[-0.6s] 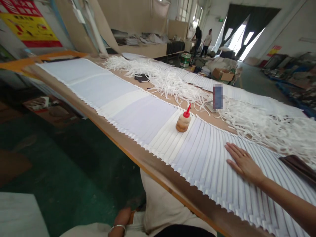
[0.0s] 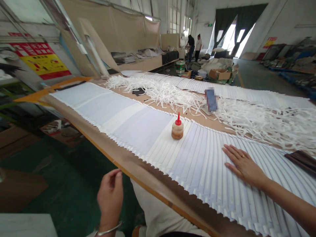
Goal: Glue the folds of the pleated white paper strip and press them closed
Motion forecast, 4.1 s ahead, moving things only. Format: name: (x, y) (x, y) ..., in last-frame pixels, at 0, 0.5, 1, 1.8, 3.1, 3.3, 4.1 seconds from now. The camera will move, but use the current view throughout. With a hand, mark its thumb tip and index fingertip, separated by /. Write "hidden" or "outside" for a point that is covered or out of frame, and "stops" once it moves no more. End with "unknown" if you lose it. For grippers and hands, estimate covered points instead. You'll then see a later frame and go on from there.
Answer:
glue squeeze bottle with red nozzle: (178, 130) (177, 128) (200, 147) (237, 124) (227, 118) (226, 118) (224, 118)
left hand: (122, 174)/(122, 172) (184, 131)/(178, 128) (211, 147)/(202, 142) (135, 156)/(128, 156) (148, 182)/(147, 183) (148, 182)/(147, 183) (148, 184)/(146, 186)
right hand: (227, 165)/(224, 149) (224, 164)/(223, 147) (210, 147)/(199, 145) (242, 122)/(243, 120) (230, 115)/(231, 115) (227, 116)/(233, 113) (224, 117)/(230, 114)

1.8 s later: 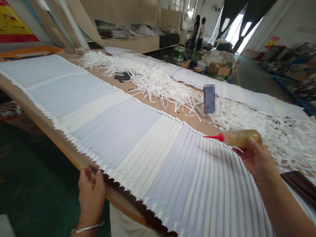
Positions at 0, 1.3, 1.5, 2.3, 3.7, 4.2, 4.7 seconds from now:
glue squeeze bottle with red nozzle: (238, 138) (226, 127) (225, 127) (222, 126) (221, 161) hidden hidden
left hand: (101, 169)/(93, 166) (119, 200)/(119, 198) (119, 201)/(119, 198) (119, 202)/(118, 203) (120, 200)/(120, 198) stops
right hand: (246, 137)/(246, 134) (231, 124)/(231, 123) (227, 126)/(233, 121) (223, 125)/(230, 121) (223, 163)/(228, 151) unknown

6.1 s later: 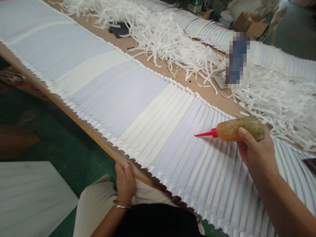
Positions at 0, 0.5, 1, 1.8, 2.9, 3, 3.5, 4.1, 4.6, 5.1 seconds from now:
glue squeeze bottle with red nozzle: (237, 130) hidden hidden (236, 105) (213, 170) (219, 170) (239, 103) (230, 102) (222, 126) (204, 161)

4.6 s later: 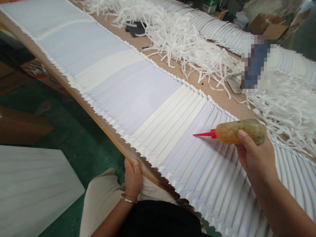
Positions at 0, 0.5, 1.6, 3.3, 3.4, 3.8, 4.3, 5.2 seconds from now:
glue squeeze bottle with red nozzle: (237, 132) (215, 166) (244, 100) hidden hidden (237, 97) (232, 106) (214, 145)
right hand: (240, 130)/(248, 126) (214, 173)/(228, 152) (246, 97)/(254, 97) unknown

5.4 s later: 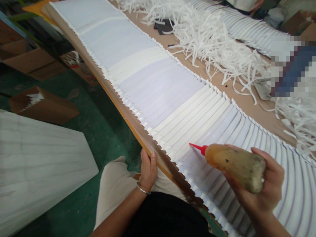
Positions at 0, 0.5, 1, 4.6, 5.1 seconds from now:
glue squeeze bottle with red nozzle: (232, 164) (272, 103) (260, 101) (211, 143) (261, 106)
left hand: (153, 154)/(149, 147) (153, 154)/(149, 148) (152, 154)/(150, 151) (108, 110)/(102, 104) (137, 84)/(131, 75)
right hand: (219, 172)/(248, 150) (278, 99)/(286, 98) (262, 96)/(272, 98) (206, 148)/(225, 133) (256, 109)/(285, 103)

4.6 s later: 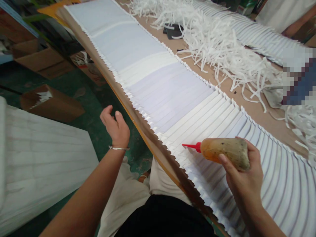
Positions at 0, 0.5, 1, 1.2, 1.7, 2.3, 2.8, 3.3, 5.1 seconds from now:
glue squeeze bottle with red nozzle: (222, 151) (276, 116) (262, 99) (258, 102) (245, 116) (220, 140) (265, 118) (257, 96) hidden
left hand: (119, 112)/(114, 106) (147, 87)/(142, 79) stops
right hand: (218, 156)/(237, 141) (272, 119)/(303, 115) (267, 94)/(275, 96) (263, 96)/(272, 97) (249, 111)/(256, 109) (216, 146)/(230, 133) (253, 123)/(292, 110) (261, 91)/(270, 93) unknown

